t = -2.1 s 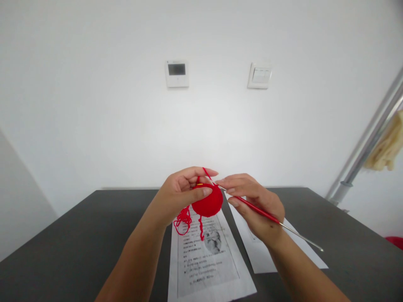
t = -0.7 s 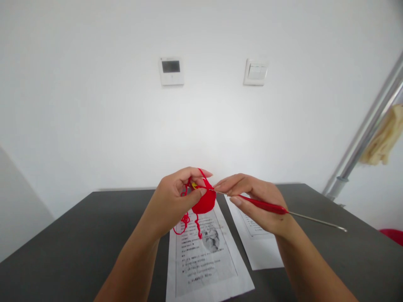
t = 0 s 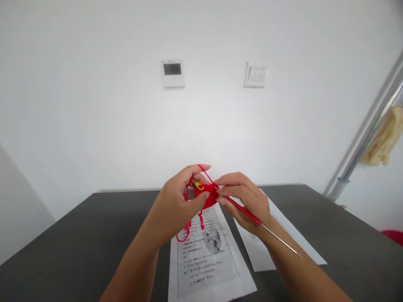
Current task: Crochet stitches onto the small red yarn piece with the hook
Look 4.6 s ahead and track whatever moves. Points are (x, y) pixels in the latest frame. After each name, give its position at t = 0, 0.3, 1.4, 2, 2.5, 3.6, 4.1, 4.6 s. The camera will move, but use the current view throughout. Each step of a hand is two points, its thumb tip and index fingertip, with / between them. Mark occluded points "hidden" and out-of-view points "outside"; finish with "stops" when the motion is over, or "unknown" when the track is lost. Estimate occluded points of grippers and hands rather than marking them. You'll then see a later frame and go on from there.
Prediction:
small round red crochet piece: (207, 195) (208, 197) (200, 194) (203, 197) (208, 193) (185, 202) (184, 205) (196, 208)
metal crochet hook with red handle: (247, 214) (247, 219) (255, 188) (252, 211) (239, 207) (260, 211) (265, 211) (262, 195)
left hand: (206, 189)/(209, 168) (216, 187)/(212, 169) (205, 185)/(204, 175) (212, 188)/(213, 179) (213, 186)/(212, 167) (198, 194)/(210, 180) (198, 202)/(208, 190) (208, 205)/(206, 196)
right hand: (218, 199)/(215, 196) (220, 203)/(214, 198) (226, 186)/(224, 189) (221, 196)/(215, 198) (217, 189)/(214, 188) (224, 204)/(222, 203) (229, 211)/(225, 207) (236, 199)/(234, 197)

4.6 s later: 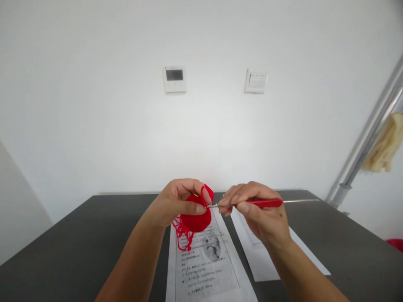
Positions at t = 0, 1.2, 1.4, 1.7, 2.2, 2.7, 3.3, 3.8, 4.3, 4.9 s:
small round red crochet piece: (196, 215) (206, 207) (206, 205) (207, 206) (207, 200) (203, 198) (209, 196) (205, 195) (209, 200) (206, 202)
metal crochet hook with red handle: (263, 203) (262, 203) (263, 200) (267, 202) (263, 216) (234, 221) (233, 218) (248, 205) (259, 195) (250, 213)
left hand: (209, 211)/(206, 202) (213, 193)/(213, 186) (212, 194)/(212, 188) (213, 194)/(212, 188) (205, 190)/(214, 191) (203, 190)/(211, 176) (219, 186)/(215, 171) (204, 181)/(208, 172) (212, 192)/(215, 182) (211, 191)/(213, 179)
right hand: (237, 206)/(235, 205) (232, 196)/(232, 196) (235, 196)/(234, 194) (235, 198)/(235, 198) (228, 201)/(224, 208) (217, 208)/(211, 203) (219, 200)/(213, 194) (226, 196)/(215, 192) (235, 194)/(231, 192) (223, 203)/(211, 201)

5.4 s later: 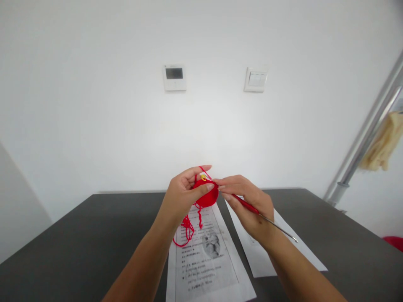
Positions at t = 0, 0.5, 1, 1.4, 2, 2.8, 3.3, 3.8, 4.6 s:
small round red crochet piece: (207, 195) (211, 192) (203, 203) (189, 199) (188, 202) (208, 201) (210, 205) (210, 211) (211, 207)
metal crochet hook with red handle: (248, 206) (233, 206) (245, 206) (255, 206) (261, 203) (252, 208) (254, 206) (263, 197) (275, 203)
left hand: (217, 184)/(212, 167) (222, 182)/(210, 162) (210, 196)/(219, 178) (201, 194)/(214, 173) (197, 201)/(212, 184) (213, 187)/(216, 180) (209, 192)/(216, 178) (209, 201)/(220, 184) (211, 196)/(218, 185)
right hand: (225, 195)/(216, 193) (221, 190)/(214, 186) (220, 202)/(214, 202) (226, 203)/(222, 201) (238, 204)/(233, 204) (227, 200)/(218, 195) (229, 199)/(225, 197) (246, 197)/(238, 198) (245, 199)/(234, 203)

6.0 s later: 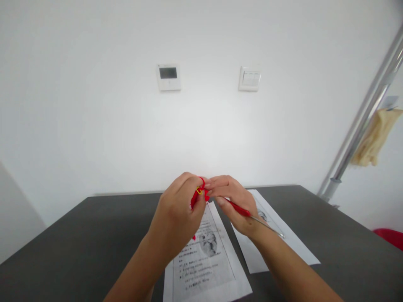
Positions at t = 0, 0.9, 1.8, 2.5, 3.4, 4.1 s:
small round red crochet piece: (199, 197) (203, 192) (200, 192) (203, 200) (204, 200) (192, 202)
metal crochet hook with red handle: (239, 209) (229, 212) (242, 195) (238, 205) (241, 204) (227, 210)
left hand: (198, 190)/(209, 192) (206, 180)/(203, 165) (197, 179)/(202, 175) (205, 192)/(206, 184) (213, 188)/(209, 166) (199, 192)/(211, 174)
right hand: (217, 198)/(206, 199) (213, 196)/(205, 190) (220, 189)/(213, 188) (217, 201)/(205, 190) (217, 194)/(207, 193) (208, 201)/(201, 193)

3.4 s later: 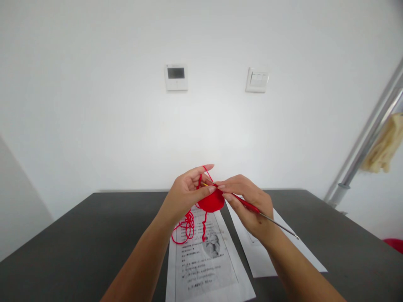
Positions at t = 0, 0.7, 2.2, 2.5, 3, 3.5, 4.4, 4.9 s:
small round red crochet piece: (210, 200) (198, 202) (205, 208) (210, 210) (207, 205) (207, 207) (210, 201) (212, 199)
metal crochet hook with red handle: (249, 206) (235, 210) (261, 208) (255, 217) (260, 204) (269, 202) (253, 220) (250, 216)
left hand: (220, 189)/(215, 166) (207, 191)/(217, 174) (213, 199)/(212, 186) (217, 199)/(219, 180) (211, 191)/(212, 179) (212, 198)/(215, 185) (208, 188)/(218, 190) (213, 187)/(210, 171)
right hand: (224, 194)/(215, 193) (215, 201)/(209, 192) (235, 203)/(227, 200) (224, 205)/(220, 205) (232, 199)/(232, 198) (241, 200)/(236, 201) (228, 204)/(216, 208) (225, 204)/(217, 199)

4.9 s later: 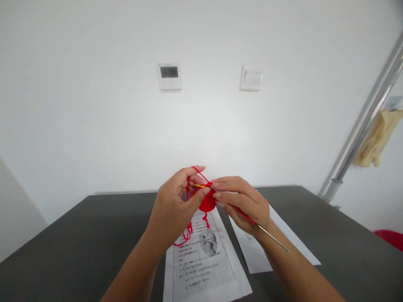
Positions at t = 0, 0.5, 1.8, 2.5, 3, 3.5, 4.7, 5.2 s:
small round red crochet piece: (206, 198) (205, 192) (203, 197) (201, 187) (200, 202) (186, 203) (188, 204) (202, 202)
metal crochet hook with red handle: (243, 214) (230, 212) (249, 203) (234, 207) (240, 205) (247, 205) (257, 199) (244, 216)
left hand: (207, 186)/(204, 170) (209, 180)/(206, 166) (207, 191)/(208, 182) (207, 181)/(211, 172) (211, 194)/(215, 183) (202, 196)/(203, 185) (203, 201)/(201, 194) (212, 196)/(207, 190)
right hand: (219, 202)/(210, 198) (214, 194)/(207, 189) (221, 196)/(215, 193) (217, 190)/(208, 186) (216, 198)/(209, 198) (219, 202)/(212, 199) (231, 199)/(227, 199) (217, 204)/(207, 199)

